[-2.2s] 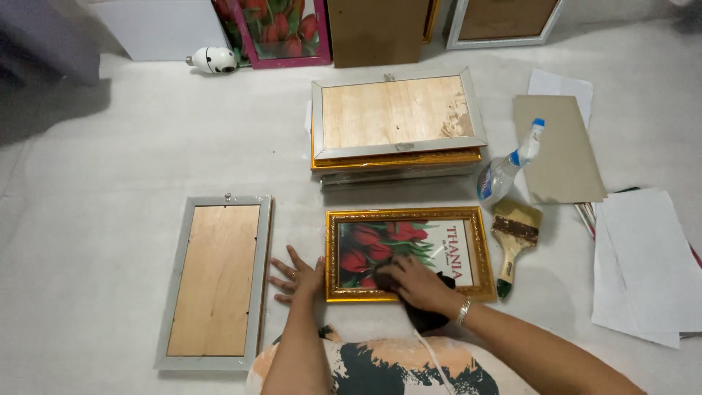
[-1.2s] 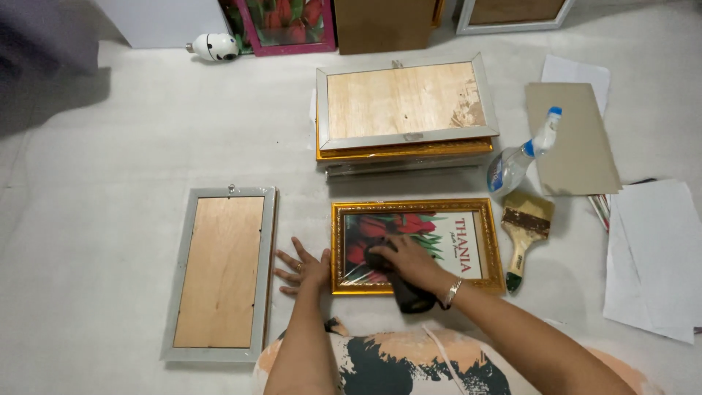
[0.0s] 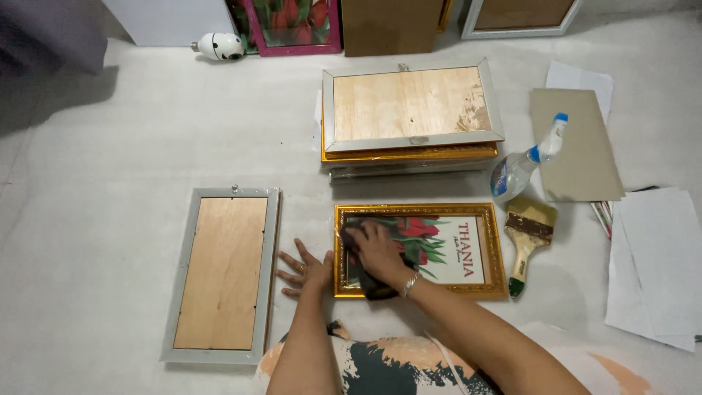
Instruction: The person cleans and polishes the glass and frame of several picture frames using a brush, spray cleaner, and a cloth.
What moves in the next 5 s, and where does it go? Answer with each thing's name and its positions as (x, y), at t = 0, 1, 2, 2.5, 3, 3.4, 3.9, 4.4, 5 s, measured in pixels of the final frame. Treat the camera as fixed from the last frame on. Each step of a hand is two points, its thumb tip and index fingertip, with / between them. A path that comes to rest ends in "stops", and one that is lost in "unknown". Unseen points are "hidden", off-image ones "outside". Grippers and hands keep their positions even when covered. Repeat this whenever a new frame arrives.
black cleaning cloth: (375, 264) (365, 290) (439, 236) (439, 238) (357, 235) (454, 238) (406, 238) (380, 255) (476, 261)
left hand: (332, 252)/(295, 240) (316, 243)/(295, 241) (340, 248)/(294, 239) (339, 247)/(293, 238) (339, 247)/(293, 237) (338, 247)/(294, 239) (339, 246)/(295, 238) (339, 248)/(295, 238) (333, 248)/(295, 238)
right hand: (359, 252)/(350, 229) (349, 283)/(337, 263) (432, 213)/(429, 196) (428, 216)/(427, 202) (349, 216)/(337, 204) (448, 214)/(444, 197) (393, 216)/(394, 199) (367, 243)/(350, 228) (471, 235)/(481, 216)

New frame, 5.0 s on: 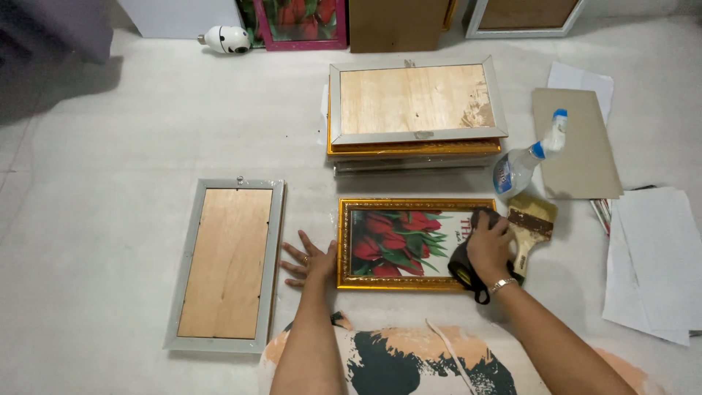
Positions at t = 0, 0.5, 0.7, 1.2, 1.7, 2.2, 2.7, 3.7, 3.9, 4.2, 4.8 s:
black cleaning cloth: (477, 257) (351, 263) (362, 272) (495, 275) (367, 271) (448, 285) (436, 285) (516, 288) (467, 290) (382, 291) (504, 290)
left hand: (336, 242)/(298, 231) (323, 234)/(299, 232) (326, 234)/(298, 233) (342, 241)/(299, 232) (335, 241)/(297, 232) (336, 244)/(298, 233) (336, 244)/(299, 233) (342, 243)/(298, 233) (338, 239)/(298, 233) (335, 238)/(298, 235) (342, 243)/(297, 234)
right hand: (473, 231)/(482, 213) (337, 244)/(338, 221) (356, 261)/(341, 238) (489, 261)/(481, 237) (353, 253)/(352, 229) (436, 273)/(423, 253) (417, 276)/(406, 254) (500, 289)/(484, 273) (448, 293)/(437, 277) (358, 293)/(344, 277) (490, 285)/(479, 264)

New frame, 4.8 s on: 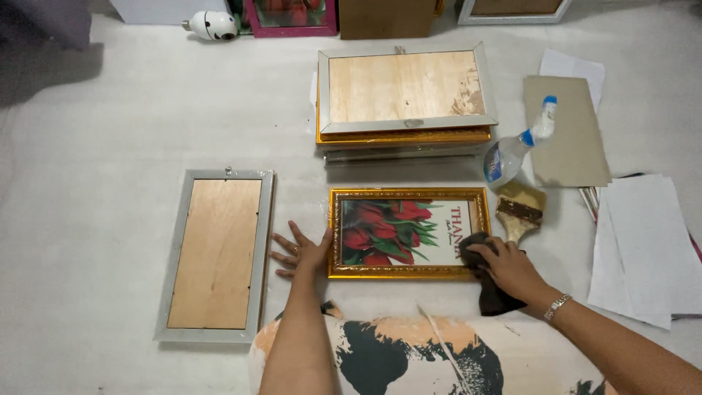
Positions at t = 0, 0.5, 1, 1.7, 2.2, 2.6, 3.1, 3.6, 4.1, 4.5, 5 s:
black cleaning cloth: (494, 274) (474, 221) (469, 267) (445, 277) (426, 216) (421, 249) (398, 257) (405, 228) (393, 242) (377, 237) (378, 219)
right hand: (480, 270)/(470, 250) (468, 194)/(473, 176) (460, 256)/(451, 233) (430, 269)/(422, 249) (411, 202)/(414, 181) (405, 239)/(394, 223) (378, 248)/(371, 229) (391, 216)/(385, 196) (389, 239)/(365, 229) (357, 234)/(347, 215) (368, 209)/(353, 194)

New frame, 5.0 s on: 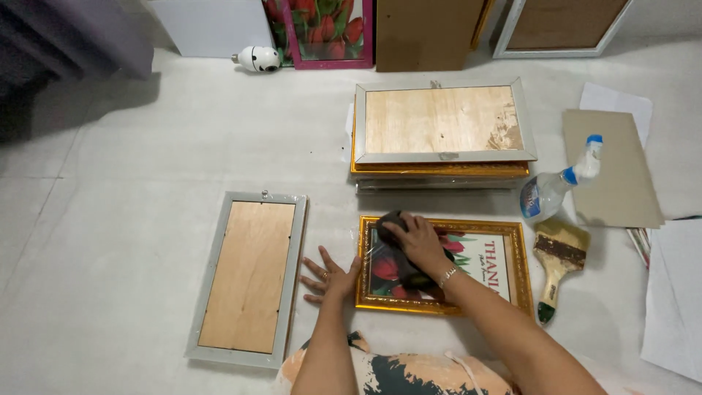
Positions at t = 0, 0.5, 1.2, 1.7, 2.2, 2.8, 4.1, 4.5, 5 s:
black cleaning cloth: (408, 252) (397, 311) (382, 272) (386, 287) (382, 301) (387, 241) (402, 279) (422, 286) (405, 270)
left hand: (361, 259)/(318, 247) (357, 259)/(320, 248) (354, 261)/(320, 248) (345, 251)/(319, 247) (343, 249)/(319, 247) (344, 249)/(319, 246) (361, 255)/(318, 245) (364, 255)/(317, 245) (368, 259)/(317, 245)
right hand: (398, 242)/(384, 225) (379, 309)/(367, 289) (363, 263)/(357, 247) (371, 275)/(357, 263) (366, 294)/(354, 274) (377, 225)/(369, 207) (398, 274)/(386, 250) (411, 275)/(400, 257) (399, 260)/(393, 238)

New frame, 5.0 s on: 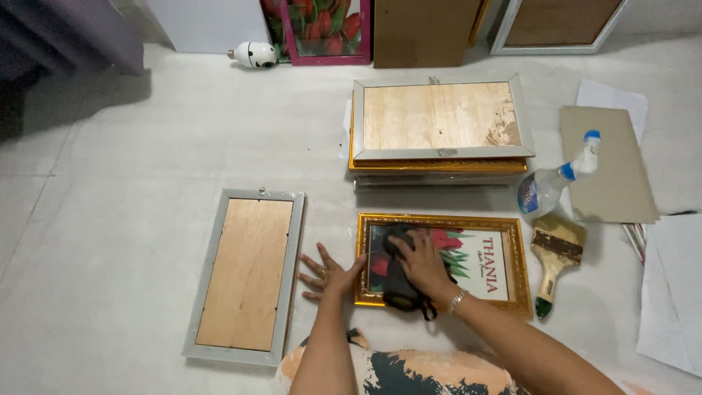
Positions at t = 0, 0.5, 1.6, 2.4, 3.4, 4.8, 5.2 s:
black cleaning cloth: (405, 270) (446, 249) (475, 292) (510, 308) (513, 303) (454, 259) (495, 275)
right hand: (399, 259)/(393, 237) (441, 241)/(428, 220) (468, 287)/(465, 257) (501, 307)/(498, 278) (517, 299)/(501, 274) (440, 261)/(429, 234) (481, 268)/(483, 241)

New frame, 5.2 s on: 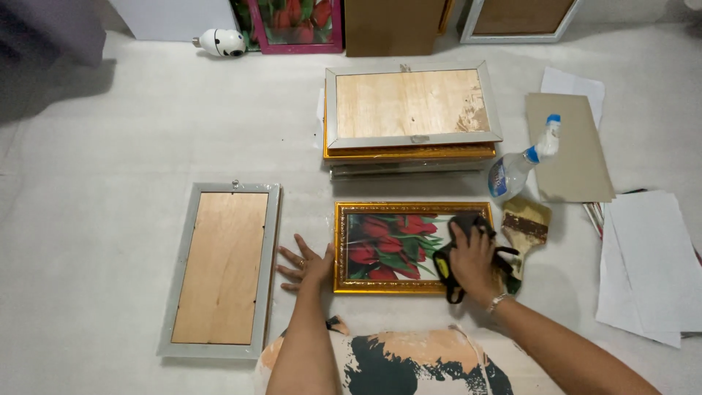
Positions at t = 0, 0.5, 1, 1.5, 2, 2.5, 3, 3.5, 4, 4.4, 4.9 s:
black cleaning cloth: (467, 256) (349, 254) (475, 268) (392, 277) (390, 277) (447, 282) (349, 279) (479, 290) (372, 290) (427, 294) (457, 288)
left hand: (334, 245)/(295, 235) (330, 246)/(294, 236) (333, 249)/(294, 237) (331, 248)/(294, 238) (330, 250)/(294, 238) (331, 249)/(294, 238) (318, 241)/(294, 237) (324, 241)/(294, 238) (320, 239)/(294, 239) (328, 242)/(294, 239) (329, 246)/(294, 238)
right hand: (454, 250)/(456, 224) (333, 248)/(329, 222) (471, 268)/(456, 241) (377, 278)/(368, 253) (376, 279)/(361, 254) (436, 278)/(431, 249) (337, 276)/(330, 247) (471, 298)/(450, 273) (360, 289)/(338, 279) (415, 295)/(397, 276) (442, 293)/(426, 275)

